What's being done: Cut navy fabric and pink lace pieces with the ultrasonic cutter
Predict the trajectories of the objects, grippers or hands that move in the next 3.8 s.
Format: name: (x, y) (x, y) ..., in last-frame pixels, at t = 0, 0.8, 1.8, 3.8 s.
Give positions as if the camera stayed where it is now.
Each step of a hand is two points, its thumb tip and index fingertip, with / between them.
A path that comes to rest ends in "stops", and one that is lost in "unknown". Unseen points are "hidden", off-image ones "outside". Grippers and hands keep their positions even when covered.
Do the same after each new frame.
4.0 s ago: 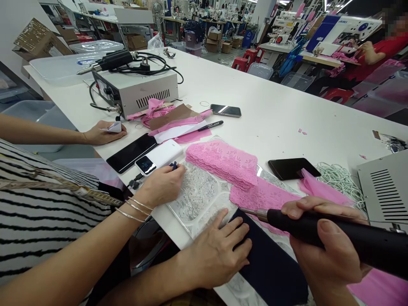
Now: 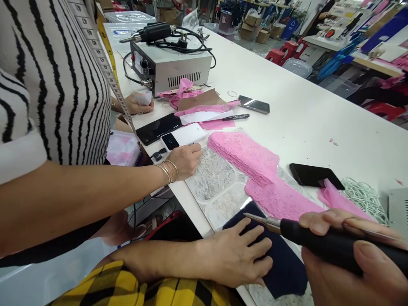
black handheld ultrasonic cutter: hidden (331, 243) (341, 268) outside
left hand: (272, 286)/(268, 257) (272, 287)/(268, 257) outside/(267, 281) (247, 214)/(254, 209)

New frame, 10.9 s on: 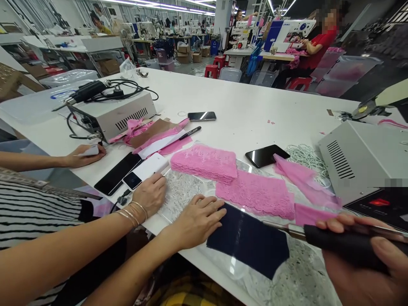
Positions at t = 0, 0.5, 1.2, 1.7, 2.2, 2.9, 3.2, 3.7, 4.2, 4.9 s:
black handheld ultrasonic cutter: hidden (317, 225) (309, 221) (302, 215) (295, 211) (321, 220) (321, 221) (345, 230) (356, 238) (400, 258)
left hand: (220, 223)/(226, 213) (226, 229)/(228, 214) (224, 227)/(226, 216) (225, 229)/(226, 216) (226, 230)/(226, 216) (225, 228)/(226, 214) (224, 229)/(226, 213) (224, 226)/(227, 213) (224, 225)/(227, 213) (222, 222)/(228, 212)

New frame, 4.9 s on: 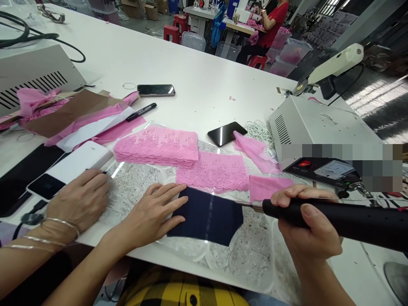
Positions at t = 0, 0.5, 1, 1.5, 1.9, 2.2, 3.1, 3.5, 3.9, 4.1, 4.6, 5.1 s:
black handheld ultrasonic cutter: (319, 216) (323, 215) (334, 219) (341, 236) (337, 231) (336, 229) (347, 276) (348, 286) (343, 283) (344, 282) (340, 276) (337, 274)
left hand: (182, 213)/(188, 200) (181, 213)/(188, 200) (182, 214)/(189, 200) (182, 214)/(190, 200) (182, 214)/(190, 199) (182, 214)/(189, 199) (210, 245)/(219, 237) (222, 261)/(228, 243) stops
right hand: (303, 205)/(302, 198) (304, 205)/(303, 198) (317, 210)/(317, 202) (332, 229)/(326, 218) (325, 223)/(320, 213) (322, 220)/(318, 213) (346, 268)/(344, 255) (344, 280)/(342, 262) (343, 280)/(341, 262) (340, 279)/(339, 261) (333, 272)/(331, 252) (329, 266)/(328, 253)

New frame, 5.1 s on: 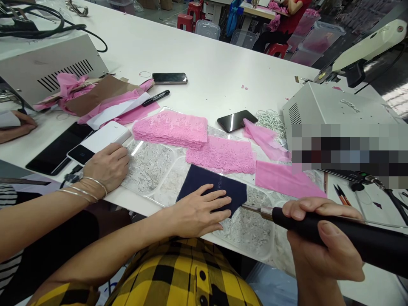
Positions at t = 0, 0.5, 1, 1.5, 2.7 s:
black handheld ultrasonic cutter: (328, 231) (322, 237) (320, 243) (315, 244) (283, 240)
left hand: (224, 228)/(229, 215) (223, 228)/(229, 215) (224, 228)/(229, 215) (224, 229)/(229, 215) (182, 215)/(188, 201)
right hand: (321, 225)/(322, 215) (316, 230)/(314, 218) (318, 238)/(314, 226) (313, 239)/(309, 228) (285, 235)/(285, 225)

